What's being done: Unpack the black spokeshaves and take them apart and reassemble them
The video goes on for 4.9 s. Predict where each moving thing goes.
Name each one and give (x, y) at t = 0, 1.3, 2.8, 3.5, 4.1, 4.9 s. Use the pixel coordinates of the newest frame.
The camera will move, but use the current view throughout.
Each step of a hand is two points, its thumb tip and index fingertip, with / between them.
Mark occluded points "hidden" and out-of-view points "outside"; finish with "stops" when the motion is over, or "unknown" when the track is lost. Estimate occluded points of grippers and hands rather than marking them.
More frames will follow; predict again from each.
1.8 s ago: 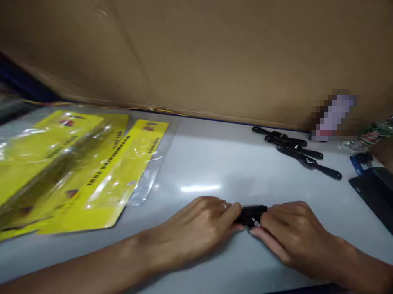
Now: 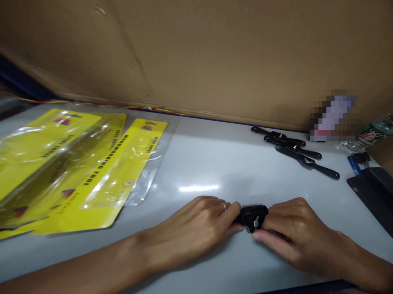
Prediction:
right hand: (257, 228)/(268, 241) (264, 230)/(250, 222) (260, 226)/(258, 223) (269, 224)/(261, 218) (273, 219)/(274, 217) (259, 224)/(266, 229)

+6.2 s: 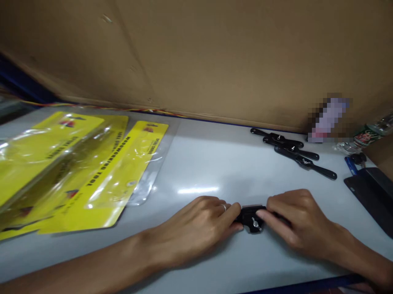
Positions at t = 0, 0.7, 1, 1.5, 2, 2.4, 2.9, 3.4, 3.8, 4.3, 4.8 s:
black spokeshave: (252, 218) (252, 217) (251, 217) (252, 217) (252, 214) (251, 213) (249, 212) (248, 202) (247, 184) (245, 172) (258, 169)
left hand: (243, 222)/(233, 223) (242, 220)/(232, 224) (244, 222)/(232, 224) (239, 220)/(229, 227) (240, 217)/(231, 223) (239, 215)/(229, 222) (239, 214)/(229, 221) (238, 206)/(230, 205) (233, 187)/(229, 183) (231, 175)/(227, 173) (227, 172)/(224, 160)
right hand: (260, 212)/(273, 225) (261, 226)/(257, 225) (255, 226)/(262, 227) (254, 227)/(267, 238) (254, 225)/(264, 240) (253, 225)/(257, 233) (253, 219)/(255, 224) (252, 207)/(259, 205) (263, 186)/(264, 184) (261, 178)/(263, 176) (273, 173)/(276, 168)

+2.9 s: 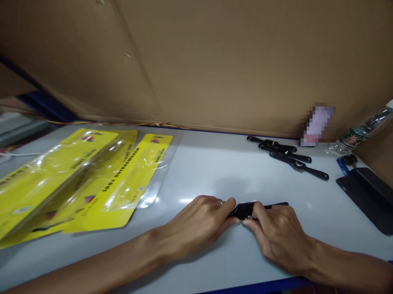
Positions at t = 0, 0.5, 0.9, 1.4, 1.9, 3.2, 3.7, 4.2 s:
black spokeshave: (246, 211) (244, 203) (244, 186) (242, 176) (254, 173) hidden hidden outside
left hand: (236, 213)/(227, 220) (236, 207)/(228, 207) (231, 189)/(227, 187) (229, 179)/(226, 178) (226, 177)/(222, 166) unknown
right hand: (248, 216)/(251, 222) (248, 206)/(255, 205) (259, 188)/(260, 186) (256, 181)/(259, 179) (268, 176)/(271, 171) unknown

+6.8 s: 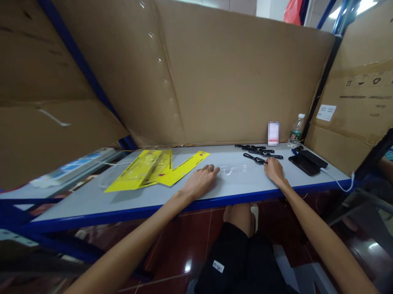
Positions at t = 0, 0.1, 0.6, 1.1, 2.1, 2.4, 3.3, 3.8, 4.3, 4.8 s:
black spokeshave: (259, 161) (260, 158) (261, 160) (261, 160) (239, 169) (239, 167) (239, 175) (238, 174) (237, 169) (235, 171)
clear plastic blister shell: (230, 171) (229, 168) (228, 171) (214, 158) (239, 170) (239, 169) (239, 178) (237, 176) (236, 171) (235, 173)
left hand: (213, 175)/(216, 175) (213, 180)/(216, 178) (212, 180)/(212, 164) (198, 170)/(196, 173) (228, 176)/(234, 165) (223, 174)/(228, 165) (223, 183)/(223, 174) (220, 183)/(219, 177) (224, 171)/(220, 170) (220, 176)/(220, 176)
right hand: (265, 163)/(266, 162) (268, 163)/(267, 162) (266, 160)/(266, 155) (267, 163)/(267, 161) (263, 172)/(262, 161) (256, 173)/(252, 165) (255, 180)/(250, 169) (253, 177)/(251, 170) (249, 170)/(253, 167) (253, 171)/(250, 170)

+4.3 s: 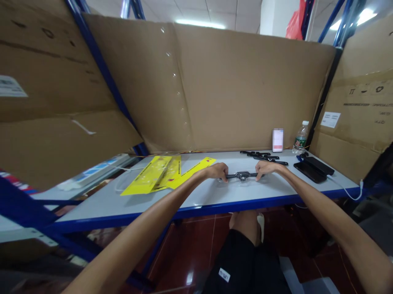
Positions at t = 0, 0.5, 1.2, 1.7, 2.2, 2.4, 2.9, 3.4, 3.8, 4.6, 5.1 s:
yellow and white backing card: (192, 172) (192, 172) (198, 170) (197, 152) (256, 151) (271, 146) (296, 174) (301, 185) (300, 184) (298, 181) (297, 182)
left hand: (230, 177)/(226, 177) (227, 183)/(226, 182) (199, 170)/(194, 167) (197, 149)/(190, 154) (243, 154)/(246, 158) (249, 163)/(254, 151) (231, 175)/(231, 165) stops
right hand: (254, 177)/(259, 175) (258, 178)/(255, 177) (257, 180)/(255, 178) (263, 158)/(260, 162) (275, 152)/(276, 152) (294, 151)/(297, 149) (315, 176)/(320, 171) (318, 187)/(326, 181) (319, 183)/(324, 175) stops

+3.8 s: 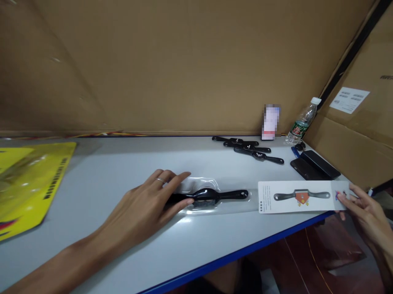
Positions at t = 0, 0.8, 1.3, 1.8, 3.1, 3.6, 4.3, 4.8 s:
black spokeshave: (205, 197) (205, 197) (205, 197) (205, 197) hidden hidden hidden (213, 176)
clear plastic blister shell: (206, 198) (206, 197) (207, 198) (188, 207) hidden hidden hidden (213, 177)
yellow and white backing card: (303, 197) (304, 197) (299, 195) (249, 196) (212, 184) (213, 178) stops
left hand: (191, 195)/(190, 175) (190, 195)/(190, 175) (191, 197)/(191, 175) (189, 193)/(192, 175) (137, 171)/(172, 170) (156, 166)/(169, 164) (161, 166)/(169, 164) (171, 168)/(170, 161)
right hand: (334, 203)/(338, 187) (335, 205)/(343, 194) (332, 201)/(336, 186) (286, 196)/(292, 194) (255, 181)/(255, 175) (245, 184)/(255, 168) (250, 170)/(246, 168) (242, 180)/(244, 167)

